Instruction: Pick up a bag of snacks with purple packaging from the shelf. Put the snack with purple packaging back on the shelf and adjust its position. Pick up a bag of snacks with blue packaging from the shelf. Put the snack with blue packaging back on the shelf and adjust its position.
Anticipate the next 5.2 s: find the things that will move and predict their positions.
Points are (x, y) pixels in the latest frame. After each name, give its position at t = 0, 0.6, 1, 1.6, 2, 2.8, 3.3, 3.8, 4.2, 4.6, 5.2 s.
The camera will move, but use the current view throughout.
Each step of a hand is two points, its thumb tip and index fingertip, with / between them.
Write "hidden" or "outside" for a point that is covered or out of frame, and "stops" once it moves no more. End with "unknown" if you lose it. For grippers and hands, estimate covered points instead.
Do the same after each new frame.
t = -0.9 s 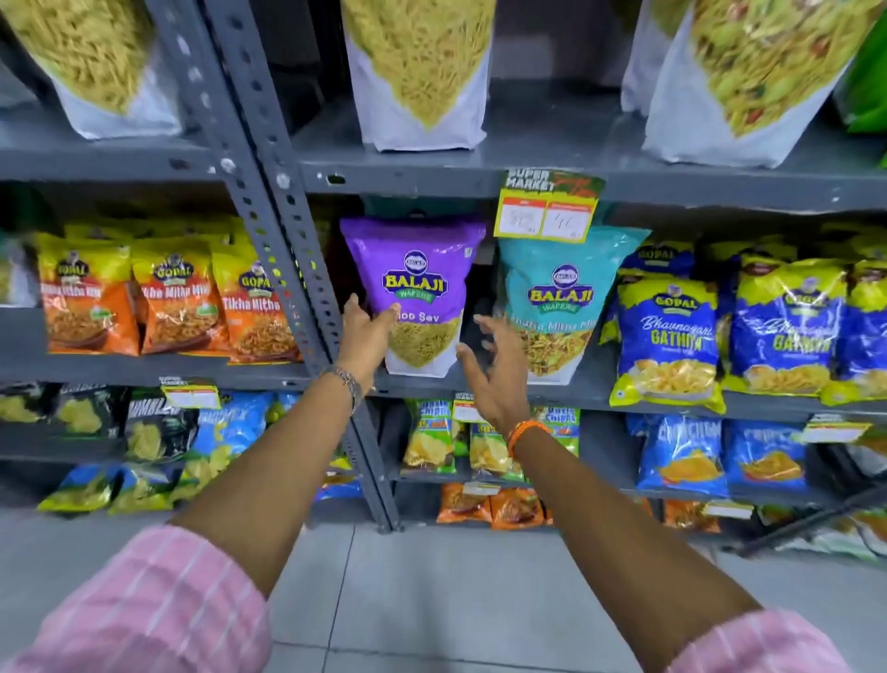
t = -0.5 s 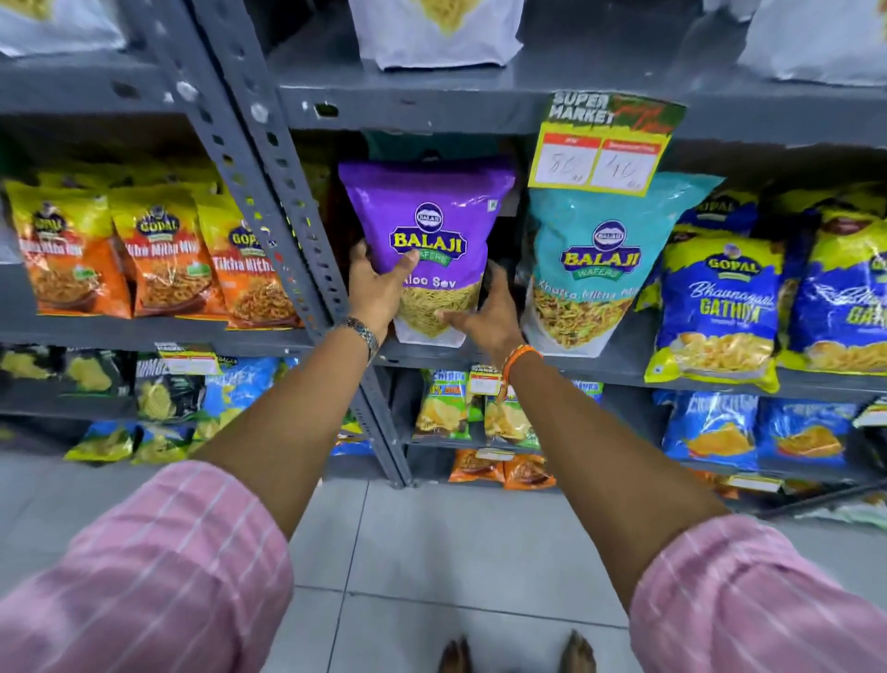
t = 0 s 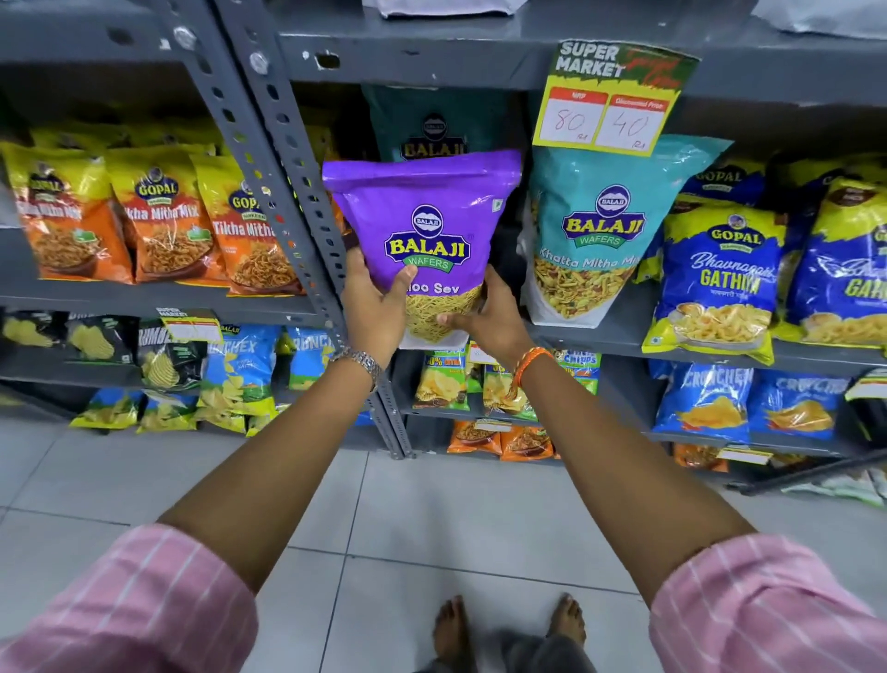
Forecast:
purple Balaji Aloo Sev snack bag: (425, 250) (491, 120) outside outside outside outside stops
teal-blue Balaji Khatta Mitha snack bag: (825, 14) (825, 14) (825, 14) (825, 14) (825, 14) outside outside outside (631, 74) (446, 291) (430, 224)
left hand: (413, 266)/(387, 254) (461, 141)/(409, 98) outside outside outside outside outside outside (569, 285)/(468, 182) (459, 378)/(397, 333) (435, 297)/(395, 264)
right hand: (436, 326)/(460, 276) (517, 293)/(551, 211) outside outside outside outside outside unknown

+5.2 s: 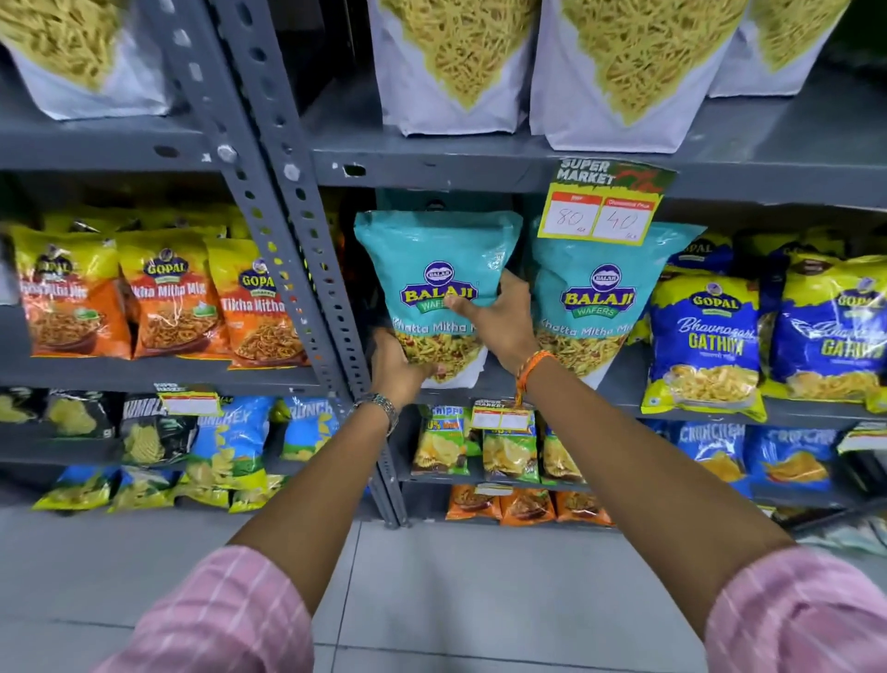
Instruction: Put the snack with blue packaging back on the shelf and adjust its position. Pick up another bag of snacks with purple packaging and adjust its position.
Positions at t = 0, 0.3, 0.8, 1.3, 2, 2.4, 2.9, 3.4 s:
purple Balaji Aloo Sev snack bag: (631, 56) (631, 56) (631, 56) (631, 56) outside outside outside outside
teal-blue Balaji Khatta Mitha snack bag: (438, 300) (438, 293) (449, 285) stops
left hand: (440, 366)/(401, 335) (437, 359)/(401, 331) (447, 373)/(393, 332) (568, 149)/(510, 74) (674, 91)/(576, 19) (866, 68)/(737, 9) (858, 89)/(758, 4) outside/(776, 16)
right hand: (448, 300)/(467, 277) (444, 294)/(467, 278) (467, 324)/(507, 297) (808, 39)/outside outside outside outside outside

